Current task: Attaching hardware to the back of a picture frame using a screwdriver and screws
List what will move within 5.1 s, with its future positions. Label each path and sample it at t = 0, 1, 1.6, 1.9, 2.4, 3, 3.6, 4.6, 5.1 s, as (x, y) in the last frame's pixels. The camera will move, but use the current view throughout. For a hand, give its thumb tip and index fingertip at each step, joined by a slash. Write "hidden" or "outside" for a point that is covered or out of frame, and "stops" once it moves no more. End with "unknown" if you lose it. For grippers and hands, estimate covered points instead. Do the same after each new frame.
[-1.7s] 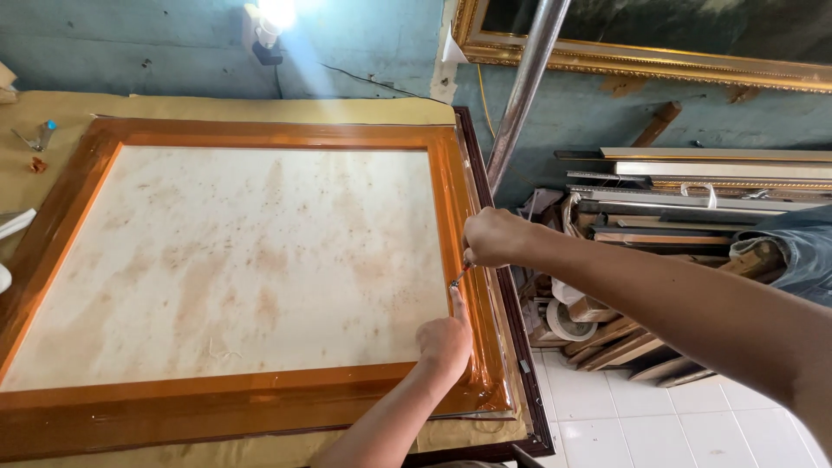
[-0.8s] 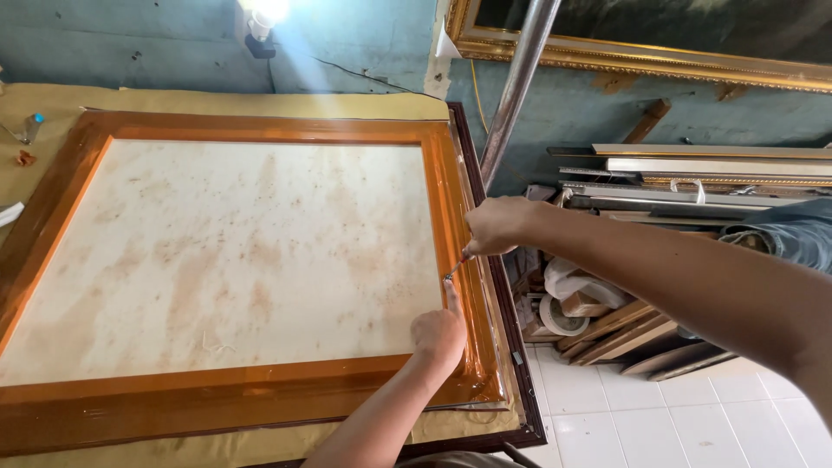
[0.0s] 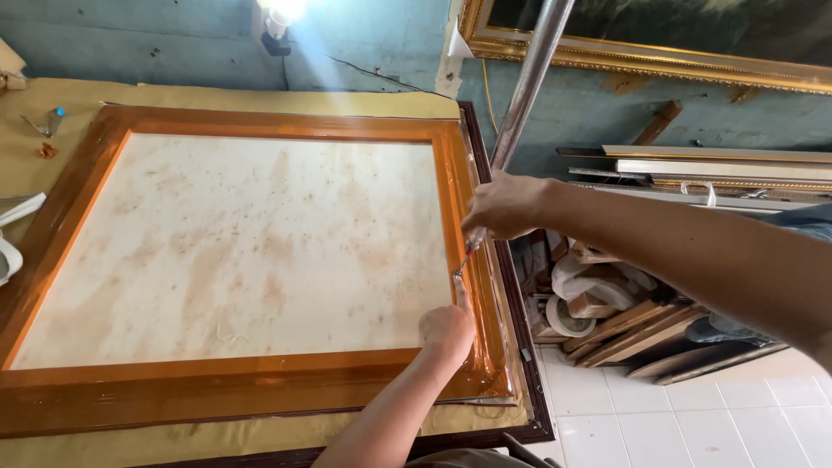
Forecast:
red-handled screwdriver: (468, 252) (500, 308) (372, 359) (376, 362) (331, 374) (34, 362) outside (271, 328) (37, 235)
small metal ring hanger: hidden (391, 327) (359, 360) (343, 378) (294, 396) outside outside (199, 323) outside
left hand: (457, 327)/(455, 296) (388, 293)/(413, 289) (325, 327)/(372, 322) (338, 405)/(337, 365) (201, 417)/(223, 403) outside outside (38, 310)/(63, 317) outside
right hand: (490, 233)/(474, 237) (471, 326)/(473, 318) (355, 369)/(358, 353) (348, 375)/(348, 376) (301, 398)/(297, 395) outside outside (255, 304)/(256, 315) (0, 249)/(20, 248)

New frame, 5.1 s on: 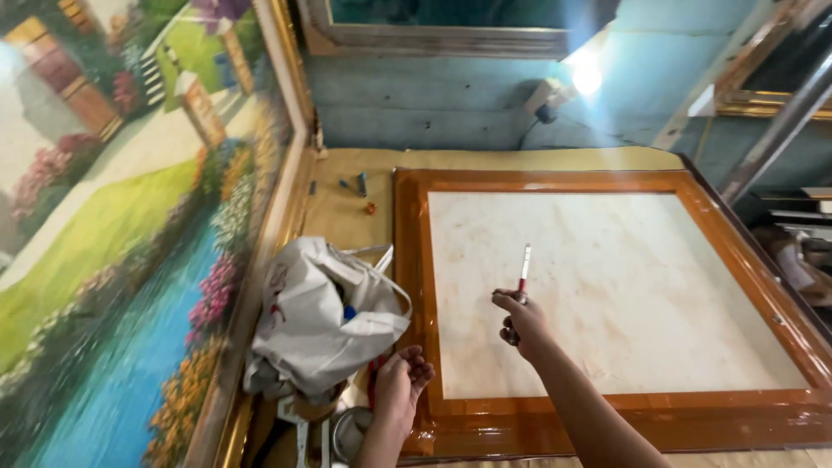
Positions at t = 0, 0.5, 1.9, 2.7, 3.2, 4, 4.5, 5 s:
red-handled screwdriver: (523, 285) (463, 300) (438, 289) (446, 291) (451, 291) (469, 347) (495, 344) (450, 317)
small metal ring hanger: (495, 295) hidden (433, 322) (434, 318) (428, 315) stops
small metal screw: hidden hidden hidden hidden hidden (431, 316) (460, 324) (422, 315)
left hand: (409, 365)/(419, 350) (403, 374)/(408, 371) (424, 376)/(425, 362) (431, 353)/(424, 365) (417, 345)/(423, 337) (430, 314)/(435, 312) (456, 320)/(464, 322) (442, 315)/(437, 311)
right hand: (494, 297)/(495, 296) (452, 325)/(448, 324) (431, 314)/(436, 314) (431, 314)/(449, 313) (456, 316)/(449, 308) (483, 360)/(479, 351) (520, 365)/(522, 348) (476, 326)/(461, 317)

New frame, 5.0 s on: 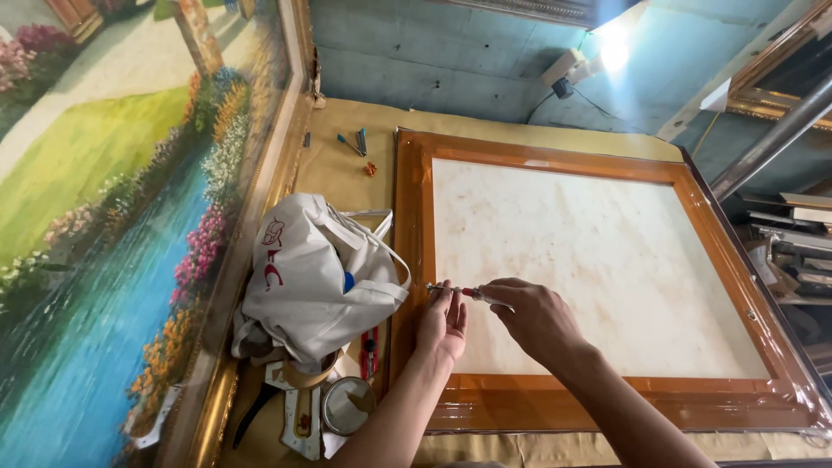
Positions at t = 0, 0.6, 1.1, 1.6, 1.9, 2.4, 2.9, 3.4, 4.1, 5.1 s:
red-handled screwdriver: (469, 292) (460, 286) (455, 281) (447, 276) (445, 267) (456, 272) (464, 267) stops
left hand: (449, 288)/(442, 284) (446, 288)/(442, 284) (445, 283)/(442, 281) (442, 282)/(441, 281) (469, 297)/(471, 299) (464, 338)/(454, 296) (464, 338)/(458, 299) (465, 339)/(459, 302) stops
right hand: (496, 304)/(480, 294) (479, 291)/(468, 293) (474, 282)/(461, 287) (469, 277)/(457, 282) (447, 250)/(456, 255) (458, 266)/(464, 274) (488, 250)/(466, 267) (477, 256)/(469, 247) (474, 253)/(458, 261) (495, 251)/(468, 266)

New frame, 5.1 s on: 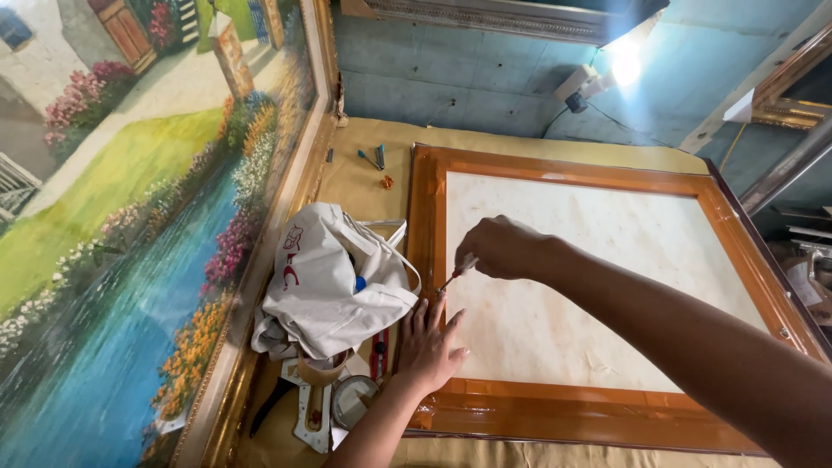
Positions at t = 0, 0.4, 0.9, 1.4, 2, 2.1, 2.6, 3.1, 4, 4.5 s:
right hand: (487, 258)/(462, 273) (452, 257)/(484, 272) (467, 259)/(484, 281) (454, 255)/(461, 280) (469, 252)/(476, 264) (465, 257)/(486, 269) (457, 254)/(482, 279) (460, 259)/(466, 284) (478, 280)/(454, 252) (453, 272)/(466, 239)

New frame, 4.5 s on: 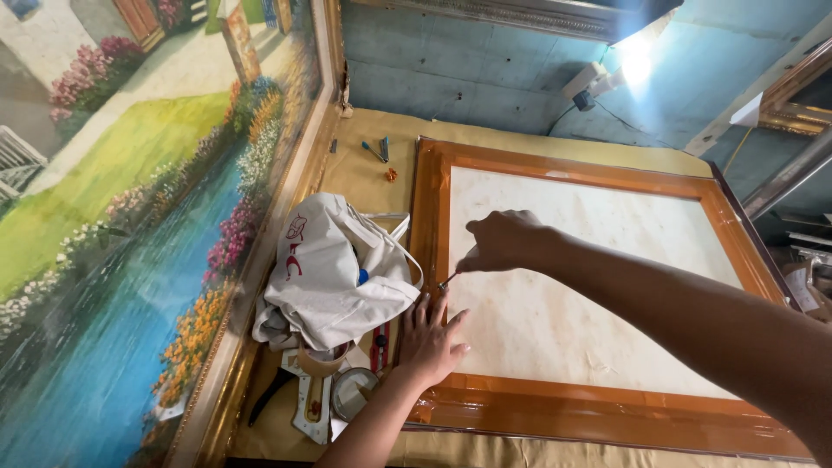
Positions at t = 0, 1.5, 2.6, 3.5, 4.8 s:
right hand: (459, 268)/(472, 235) (479, 262)/(461, 273) (473, 273)/(464, 275) (481, 261)/(455, 248) (460, 240)/(472, 251)

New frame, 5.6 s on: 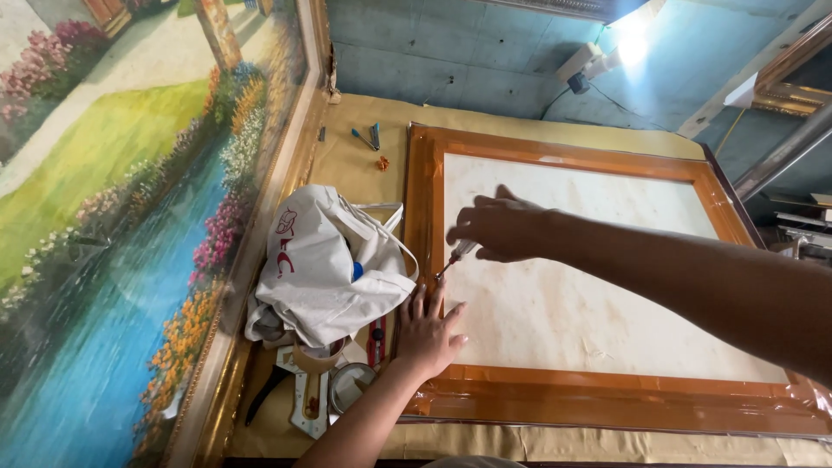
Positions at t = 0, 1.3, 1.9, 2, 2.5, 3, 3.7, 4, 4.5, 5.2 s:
left hand: (463, 338)/(463, 308) (460, 339)/(461, 310) (461, 338)/(461, 307) (461, 338)/(462, 306) (462, 337)/(462, 309) (471, 341)/(463, 305) (473, 342)/(462, 304) (470, 342)/(461, 304) (450, 322)/(459, 302) (456, 309)/(415, 265)
right hand: (483, 256)/(452, 236) (472, 261)/(458, 267) (477, 251)/(457, 258) (457, 252)/(454, 256) (465, 250)/(459, 257) (482, 255)/(463, 256) (463, 240)/(454, 249) (449, 238)/(458, 246) (441, 253)/(436, 263) (471, 245)/(460, 264)

